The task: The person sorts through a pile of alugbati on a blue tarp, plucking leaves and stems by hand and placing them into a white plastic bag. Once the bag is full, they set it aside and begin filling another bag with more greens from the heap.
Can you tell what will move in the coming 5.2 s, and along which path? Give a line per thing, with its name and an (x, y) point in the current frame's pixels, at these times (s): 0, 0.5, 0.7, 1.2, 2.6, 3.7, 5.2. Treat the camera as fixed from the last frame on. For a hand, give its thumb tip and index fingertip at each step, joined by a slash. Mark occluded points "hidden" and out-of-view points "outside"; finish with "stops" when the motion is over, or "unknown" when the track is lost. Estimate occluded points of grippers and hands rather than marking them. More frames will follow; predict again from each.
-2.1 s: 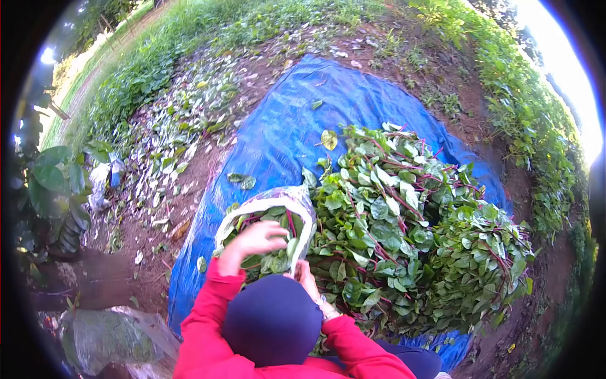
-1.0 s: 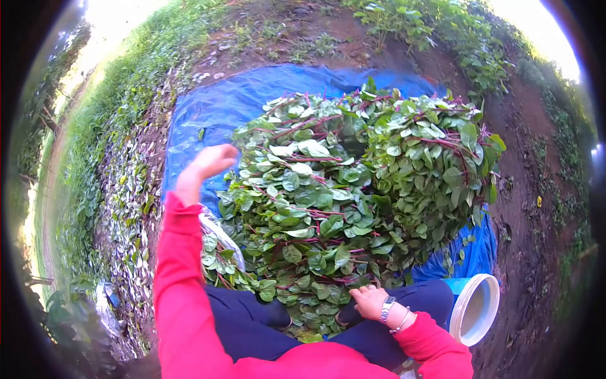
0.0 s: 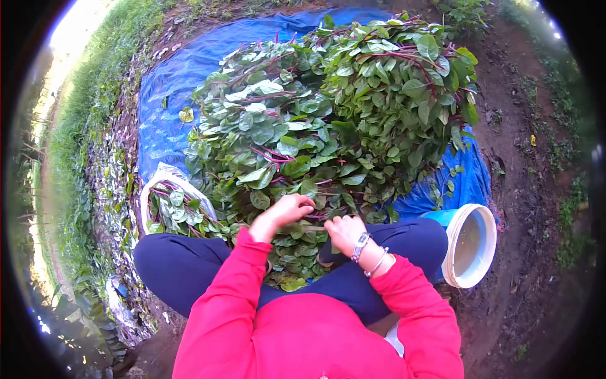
bunch of alugbati stems: (317, 229) (318, 243) (309, 242) (310, 234) (305, 212) (310, 220) (302, 217)
tangled clump of alugbati vines: hidden (298, 185) (299, 166) (273, 124) hidden hidden hidden
left hand: (311, 211)/(312, 208) (284, 194)/(301, 179) (288, 177)/(291, 159) (259, 142)/(261, 127) (304, 178)/(302, 171) (310, 148)/(303, 146) (281, 163)/(280, 156)
right hand: (333, 231)/(332, 228) (337, 246)/(338, 245) (330, 245)/(331, 243) (330, 234)/(331, 234) (321, 215)/(318, 205) (322, 223)/(321, 218) (317, 226)/(316, 222)

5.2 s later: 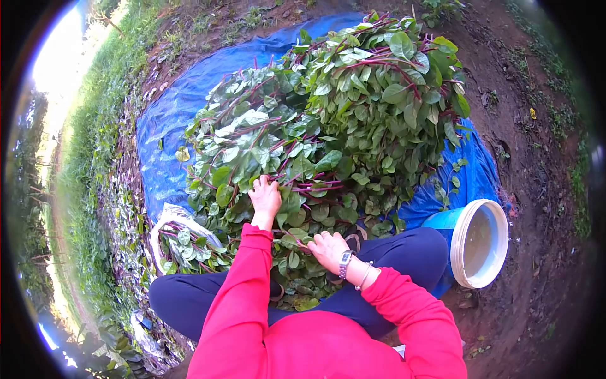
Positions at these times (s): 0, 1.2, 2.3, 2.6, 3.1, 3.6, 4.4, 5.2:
bunch of alugbati stems: (301, 244) (306, 238) (302, 239) (304, 238) (308, 236) (306, 242) (304, 243) (302, 232)
left hand: (276, 192)/(274, 185) (294, 203)/(297, 198) (288, 196)/(291, 193) (302, 218)/(302, 212) (298, 193)/(300, 190) (306, 189)/(307, 182) (320, 199)/(324, 188) (291, 226)/(297, 217)
right hand: (317, 251)/(316, 247) (323, 238)/(323, 233) (317, 243)/(317, 237) (315, 234)/(314, 226) (321, 235)/(320, 228) (313, 241)/(309, 230) (310, 247)/(308, 242) (316, 234)/(313, 223)

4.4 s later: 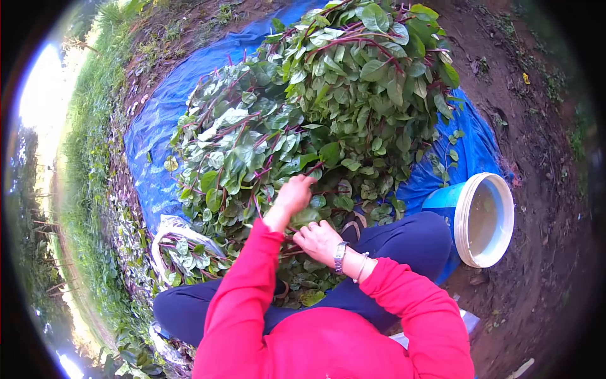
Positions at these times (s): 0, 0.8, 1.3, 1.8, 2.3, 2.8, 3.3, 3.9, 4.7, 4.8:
bunch of alugbati stems: (297, 241) (293, 230) (304, 233) (290, 236) (292, 235) (296, 233) (297, 233) (290, 226) (290, 234) (292, 233)
left hand: (310, 191)/(313, 180) (281, 225)/(286, 215) (306, 180)/(305, 175) (225, 166)/(228, 150) (287, 199)/(290, 193) (264, 181)/(259, 180) (277, 168)/(267, 159) (266, 227)/(272, 221) (252, 212)/(236, 188) (238, 188)/(227, 175)
right hand: (304, 243)/(301, 239) (306, 231)/(302, 220) (311, 232)/(309, 225) (308, 231)/(303, 224) (311, 234)/(308, 229) (314, 229)/(310, 222) (310, 225)/(308, 222) (308, 218)/(304, 212) (305, 228)/(298, 220) (308, 226)/(304, 220)

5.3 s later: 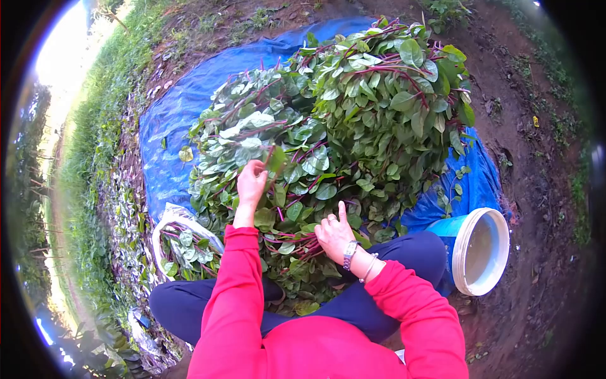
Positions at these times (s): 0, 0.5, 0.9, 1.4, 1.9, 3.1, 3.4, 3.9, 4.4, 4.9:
left hand: (266, 172)/(261, 166) (298, 214)/(298, 208) (275, 183)/(272, 177) (304, 228)/(305, 221) (268, 182)/(262, 177) (263, 194)/(270, 187) (266, 195)/(269, 192) (302, 210)/(294, 207) (315, 222)/(318, 219) (305, 203)/(301, 193)
right hand: (325, 234)/(325, 230) (316, 228)/(314, 224) (317, 236)/(314, 230) (314, 234)/(312, 228) (316, 239)/(312, 229) (315, 241)/(308, 232) (322, 249)/(312, 235) (321, 242)/(312, 230) (324, 232)/(318, 218) (323, 237)/(318, 225)

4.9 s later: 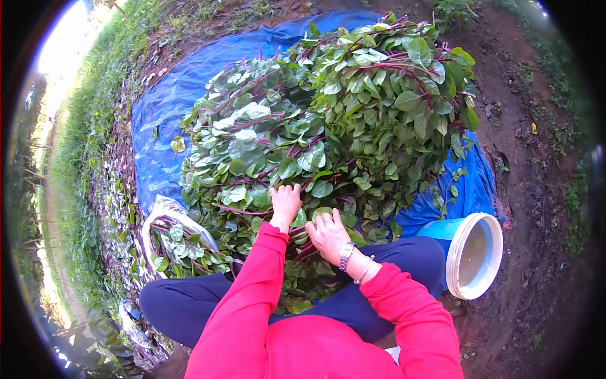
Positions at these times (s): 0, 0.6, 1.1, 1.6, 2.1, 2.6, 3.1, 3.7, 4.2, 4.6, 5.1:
bunch of alugbati stems: (305, 239) (304, 238) (299, 236) (297, 238) (299, 229) (294, 238) (291, 239) (297, 233) stops
left hand: (300, 200)/(296, 189) (302, 225)/(307, 220) (276, 187)/(273, 181) (274, 192)/(273, 188) (301, 223)/(305, 217) (275, 200)/(280, 197) (222, 146)/(219, 142) (303, 220)/(307, 210) (236, 161)/(246, 149) (235, 189)/(237, 188) (275, 181)/(272, 176)
right hand: (318, 236)/(313, 225) (318, 236)/(315, 225) (318, 238)/(314, 226) (316, 243)/(311, 231) (313, 240)/(310, 227) (310, 249)/(303, 236) (311, 246)/(307, 232) (311, 231)/(310, 223) (312, 234)/(311, 228) stops

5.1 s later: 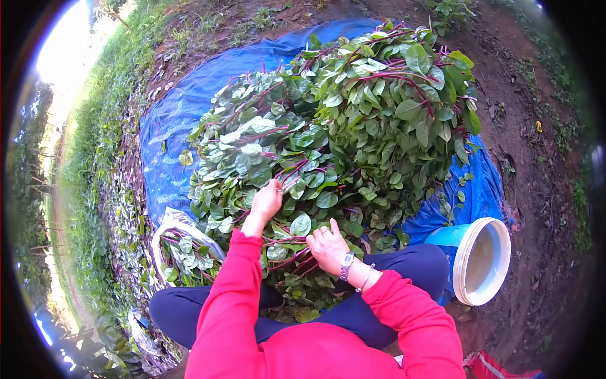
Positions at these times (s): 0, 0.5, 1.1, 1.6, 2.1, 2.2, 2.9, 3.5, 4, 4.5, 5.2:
white plastic bag: (185, 242) (185, 242) (185, 242) (185, 242) (185, 242) (185, 242) (185, 242) (185, 242) (185, 242) (185, 242) (156, 244)
bunch of alugbati stems: (299, 245) (304, 245) (299, 248) (304, 243) (304, 247) (303, 246) (301, 245) (299, 251) (124, 181) (161, 297) (185, 264)
left hand: (281, 193)/(278, 189) (310, 236)/(307, 231) (266, 197)/(265, 195) (309, 233)/(309, 229) (287, 181)/(288, 177) (298, 206)/(303, 201) (280, 178)/(272, 166) (311, 265)/(306, 222) (120, 199)/(97, 173) (142, 312)/(135, 309) (163, 244)/(159, 242)
right hand: (318, 249)/(314, 241) (318, 243)/(313, 231) (320, 249)/(316, 241) (318, 240)/(315, 231) (321, 245)/(318, 240) (320, 244)/(318, 238) (317, 242)/(316, 237) (320, 234)/(317, 227) (129, 218)/(78, 181) (158, 221)/(154, 213) (158, 241)/(154, 235)

